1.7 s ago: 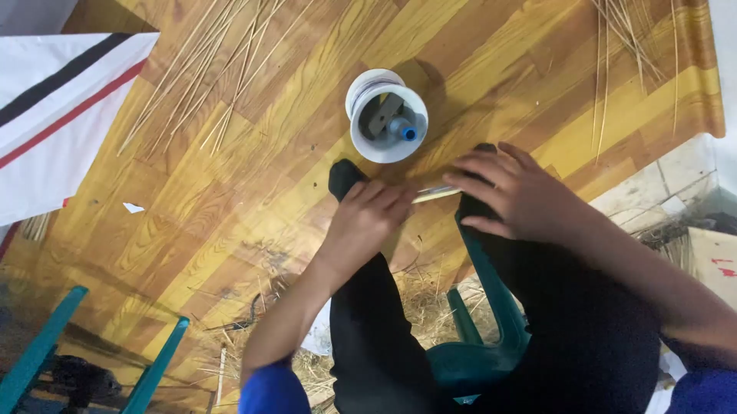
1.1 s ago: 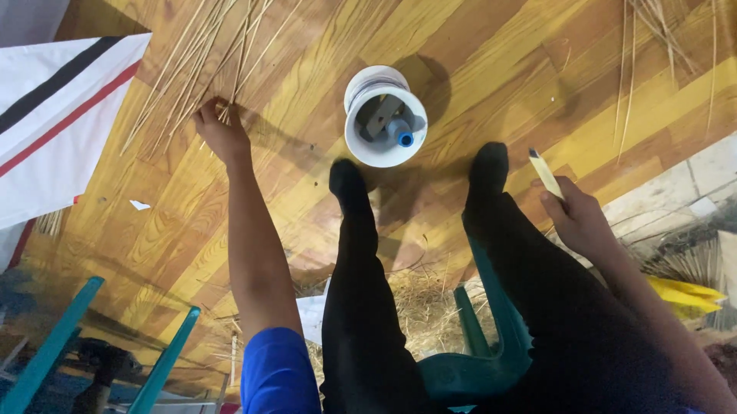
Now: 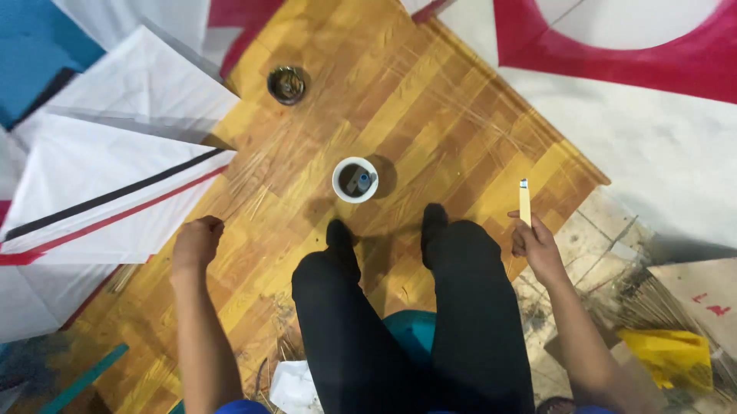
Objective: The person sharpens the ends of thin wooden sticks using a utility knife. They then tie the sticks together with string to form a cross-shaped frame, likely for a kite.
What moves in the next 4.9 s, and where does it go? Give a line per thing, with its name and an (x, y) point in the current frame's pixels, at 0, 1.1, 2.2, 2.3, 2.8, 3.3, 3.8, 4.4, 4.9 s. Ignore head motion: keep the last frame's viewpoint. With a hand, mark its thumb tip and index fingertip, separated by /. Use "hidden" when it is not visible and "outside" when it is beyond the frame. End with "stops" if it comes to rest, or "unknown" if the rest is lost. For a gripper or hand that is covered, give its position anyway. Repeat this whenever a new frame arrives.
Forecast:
cream utility knife: (525, 205) (451, 337) outside outside outside outside outside outside outside
thin wooden stick: hidden (239, 401) outside outside outside outside outside outside outside
left hand: (222, 230)/(221, 227) outside/(336, 368) outside outside outside outside outside outside outside
right hand: (521, 223)/(509, 219) (437, 340)/(431, 338) outside outside outside outside outside outside outside

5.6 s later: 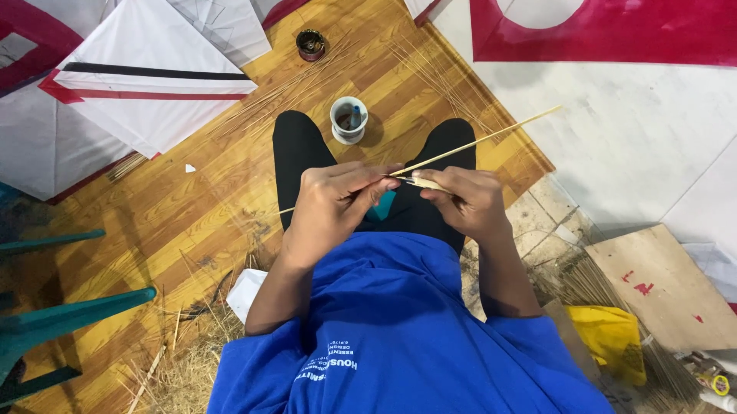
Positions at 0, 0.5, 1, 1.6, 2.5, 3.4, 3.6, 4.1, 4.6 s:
cream utility knife: (426, 183) (443, 175) (419, 180) (432, 169) (433, 146) (421, 163) (432, 158) (417, 169) (426, 162)
thin wooden stick: (388, 176) (393, 173) (387, 173) (386, 170) (378, 152) (381, 154) stops
left hand: (395, 176)/(402, 167) (396, 176)/(405, 168) (388, 174)/(397, 176) (390, 170)/(401, 161) (383, 151)/(392, 147) (385, 156)/(395, 154) (385, 157)/(396, 153) (386, 156)/(393, 159) (385, 164)/(392, 158)
right hand: (420, 189)/(415, 171) (437, 179)/(429, 159) (421, 184)/(410, 166) (435, 174)/(427, 158) (441, 157)/(433, 140) (421, 170)/(413, 153) (432, 166)/(425, 151) (418, 170)/(408, 156) (428, 170)/(419, 152)

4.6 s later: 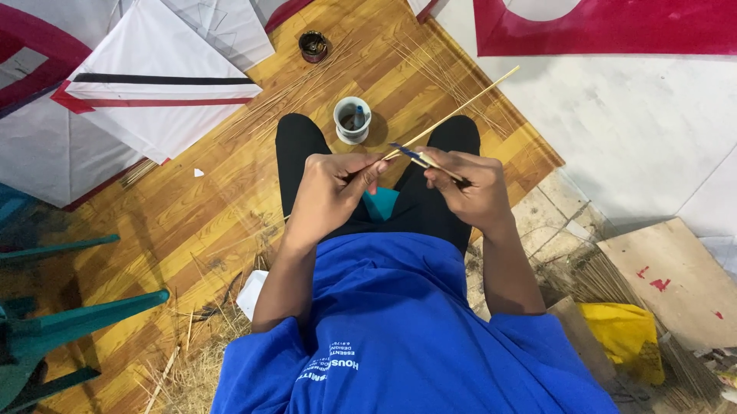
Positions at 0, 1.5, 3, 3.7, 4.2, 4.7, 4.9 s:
cream utility knife: (424, 161) (407, 167) (438, 125) (442, 109) (478, 133) (474, 144) (440, 159)
thin wooden stick: (381, 159) (375, 158) hidden hidden (315, 161) (297, 177) (277, 177)
left hand: (382, 165)/(389, 158) (377, 161)/(386, 165) (62, 26)/outside (272, 46)/(296, 42) (401, 140)/(415, 137) (413, 162)/(419, 154) (402, 163)/(410, 158)
right hand: (426, 169)/(416, 151) (406, 175)/(398, 159) (424, 132)/(420, 132) (434, 120)/(428, 112) (444, 150)/(431, 137) (431, 153)/(427, 155) (452, 169)/(426, 155)

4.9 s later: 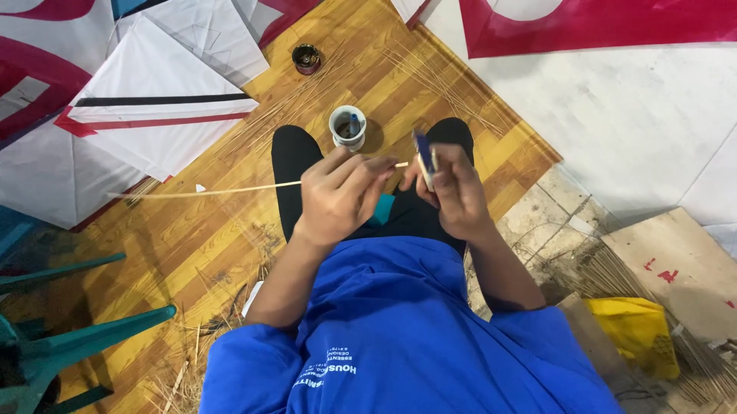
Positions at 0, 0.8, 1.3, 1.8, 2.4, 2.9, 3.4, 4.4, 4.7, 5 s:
cream utility knife: (426, 161) (422, 189) (428, 193) (428, 193) (427, 191) (426, 191) (426, 190) (421, 200) (413, 197) (413, 196)
thin wooden stick: (265, 187) (243, 196) (243, 200) (247, 199) (251, 198) (252, 200) (252, 200) (266, 199) (266, 202) (258, 202)
left hand: (387, 167)/(395, 162) (377, 183)/(388, 180) (380, 191)/(390, 186) (382, 191)/(390, 187) (382, 190)/(390, 189) (382, 190)/(390, 189) (381, 187)/(389, 187) (387, 193)/(395, 196) stops
right hand: (438, 170)/(413, 158) (430, 194)/(414, 185) (434, 196)/(417, 183) (432, 195)/(414, 181) (431, 194)/(420, 178) (428, 194)/(415, 177) (418, 191)/(412, 180) (417, 205)/(399, 180) (411, 198)/(395, 182) (413, 198)/(395, 179)

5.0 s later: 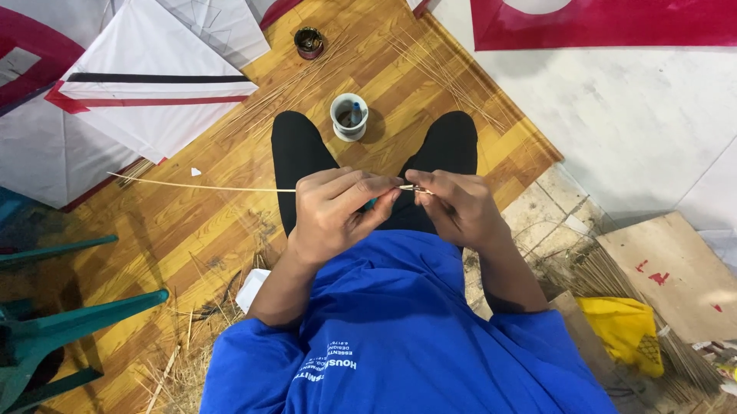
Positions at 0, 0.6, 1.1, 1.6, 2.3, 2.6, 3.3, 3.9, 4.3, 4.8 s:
cream utility knife: (421, 190) (453, 160) (457, 123) (433, 136) (451, 130) (446, 141) (484, 73) (439, 50) (486, 30) (422, 64)
thin wooden stick: (263, 190) (207, 173) (232, 94) (227, 22) outside (336, 21) outside (404, 23) (397, 42) (376, 38)
left hand: (397, 186)/(398, 189) (392, 160)/(388, 163) (326, 88)/(316, 73) outside (303, 6)/outside (340, 38)/(362, 46) outside (400, 29)/(410, 18) (392, 53)/(402, 39) (375, 48)/(386, 29)
right hand: (421, 192)/(404, 172) (421, 169)/(417, 150) (441, 120)/(435, 125) (423, 127)/(421, 132) (448, 127)/(432, 118) (444, 139)/(429, 130) (475, 86)/(479, 49) (425, 57)/(430, 34) (480, 56)/(471, 45) (417, 82)/(421, 71)

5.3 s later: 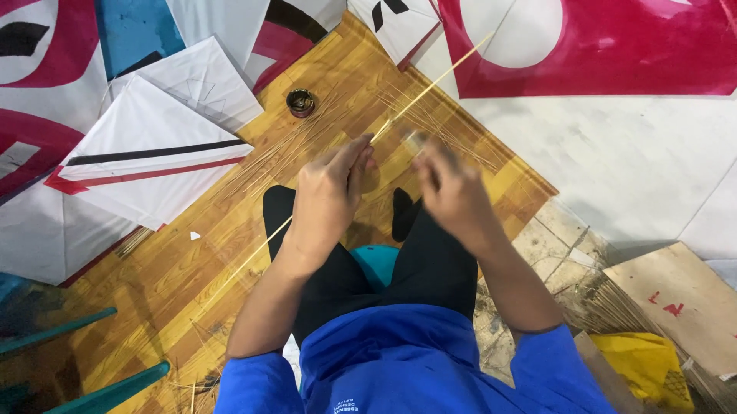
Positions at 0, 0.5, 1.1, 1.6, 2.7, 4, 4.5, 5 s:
cream utility knife: (416, 144) (392, 157) (449, 121) (418, 156) (612, 65) (477, 160) (486, 181) (452, 187)
thin wooden stick: (368, 144) (362, 147) (360, 153) (361, 152) (355, 136) (333, 110) (341, 112) (343, 112)
left hand: (366, 153)/(374, 138) (361, 151)/(361, 157) (359, 152)/(361, 162) (360, 155)/(363, 162) (349, 151)/(364, 157) (338, 117)/(356, 120) (345, 119)/(361, 125) (341, 116)/(356, 119)
right hand: (412, 160)/(414, 142) (396, 172)/(384, 142) (451, 139)/(448, 108) (421, 170)/(417, 147) (643, 32)/(647, 12) (475, 172)/(482, 154) (489, 185)/(492, 166) (454, 194)/(452, 192)

